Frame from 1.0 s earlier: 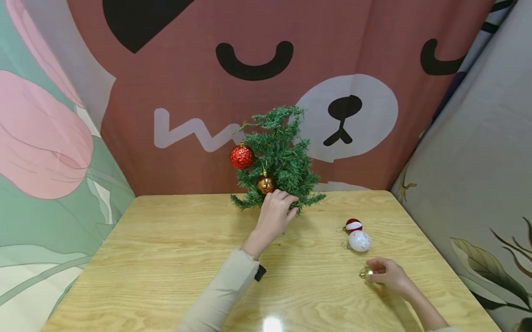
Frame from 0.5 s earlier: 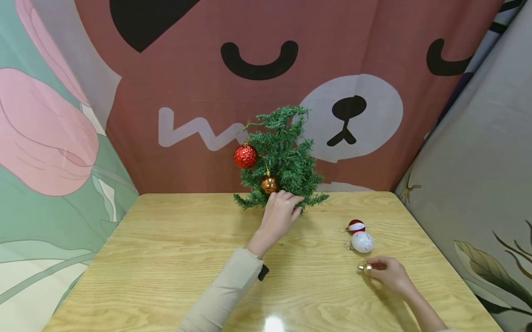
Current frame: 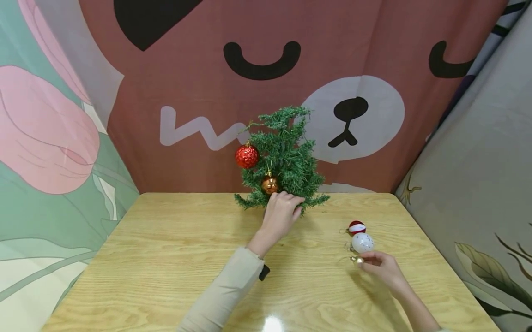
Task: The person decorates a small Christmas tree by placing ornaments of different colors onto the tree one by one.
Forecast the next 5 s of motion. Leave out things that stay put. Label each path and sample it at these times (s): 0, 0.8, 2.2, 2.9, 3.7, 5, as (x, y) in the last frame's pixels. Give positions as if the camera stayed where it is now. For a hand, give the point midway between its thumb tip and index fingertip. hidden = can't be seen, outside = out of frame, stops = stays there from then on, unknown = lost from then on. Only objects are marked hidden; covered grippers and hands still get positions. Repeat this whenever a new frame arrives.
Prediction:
small gold ornament: (359, 261) (340, 240) (339, 240) (337, 239) (335, 232) (323, 221)
right hand: (361, 262) (343, 239) (345, 240) (343, 240) (338, 231) (327, 222)

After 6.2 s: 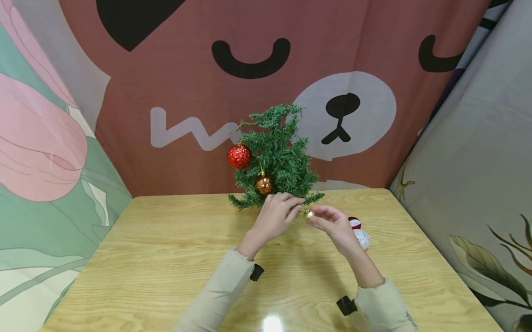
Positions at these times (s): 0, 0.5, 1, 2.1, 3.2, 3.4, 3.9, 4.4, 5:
small gold ornament: (309, 215) (308, 215) (310, 218) (308, 217) (303, 218) (302, 222) (298, 229) (296, 226) (295, 222)
left hand: (306, 205) (307, 213) (301, 208) (300, 202) (293, 204) (293, 205) (294, 205) (300, 204) (303, 195)
right hand: (313, 214) (312, 214) (314, 216) (311, 215) (306, 218) (305, 221) (300, 230) (299, 226) (307, 229)

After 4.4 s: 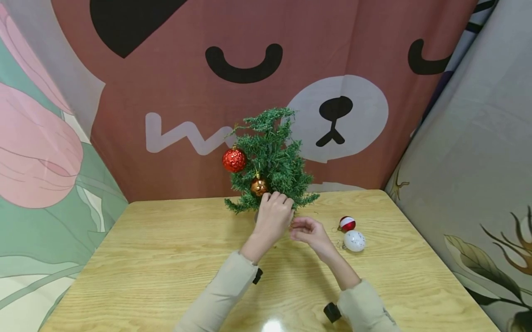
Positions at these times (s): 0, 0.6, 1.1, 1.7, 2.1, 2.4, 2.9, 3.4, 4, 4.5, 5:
white ball ornament: (354, 241) (354, 241) (354, 241) (354, 241) (354, 241) (353, 240) (354, 240) (354, 241) (350, 239) (344, 230) (337, 223)
left hand: (295, 205) (298, 197) (294, 186) (287, 178) stops
right hand: (295, 228) (303, 230) (315, 235) (342, 235) (355, 236) (359, 239) (358, 238) (358, 240) (355, 238) (348, 231) (342, 225)

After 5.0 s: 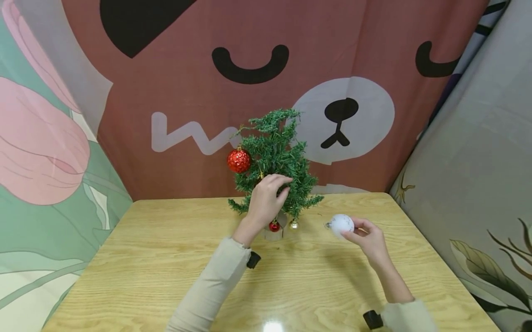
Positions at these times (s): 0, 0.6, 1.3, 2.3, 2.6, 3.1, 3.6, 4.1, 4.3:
white ball ornament: (342, 226) (329, 217) (321, 208) (313, 202) (311, 203) (312, 204) (313, 204) stops
right hand: (347, 228) (336, 220) (329, 210) (322, 202) (320, 202) (320, 203) (322, 204) stops

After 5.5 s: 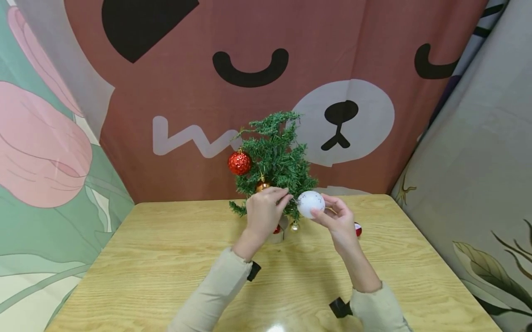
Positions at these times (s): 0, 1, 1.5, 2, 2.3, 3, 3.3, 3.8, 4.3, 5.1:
white ball ornament: (311, 205) (310, 194) (309, 195) (306, 202) (304, 206) (298, 215) (295, 215) (293, 215) stops
left hand: (293, 193) (294, 178) (295, 178) (293, 181) (293, 182) (293, 184) (293, 186) (292, 185) (291, 183) (292, 175)
right hand: (318, 204) (317, 191) (315, 186) (313, 197) (312, 201) (302, 210) (299, 213) (298, 212) (298, 211) (323, 212)

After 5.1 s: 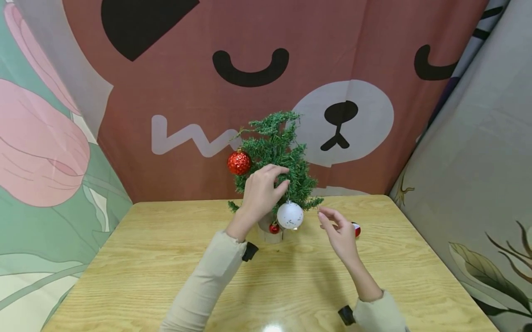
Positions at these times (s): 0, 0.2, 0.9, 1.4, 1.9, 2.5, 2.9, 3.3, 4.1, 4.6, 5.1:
red ornament with white stripe: (355, 230) (355, 230) (355, 230) (355, 230) (352, 230) (352, 230) (352, 231) (352, 226) (351, 209) (342, 196) (336, 189)
left hand: (292, 175) (291, 172) (290, 162) (288, 152) (288, 145) (290, 142) stops
right hand: (323, 213) (329, 215) (352, 225) (357, 224) (360, 224) (357, 226) (355, 228) (355, 224) (354, 206) (347, 195) (342, 186)

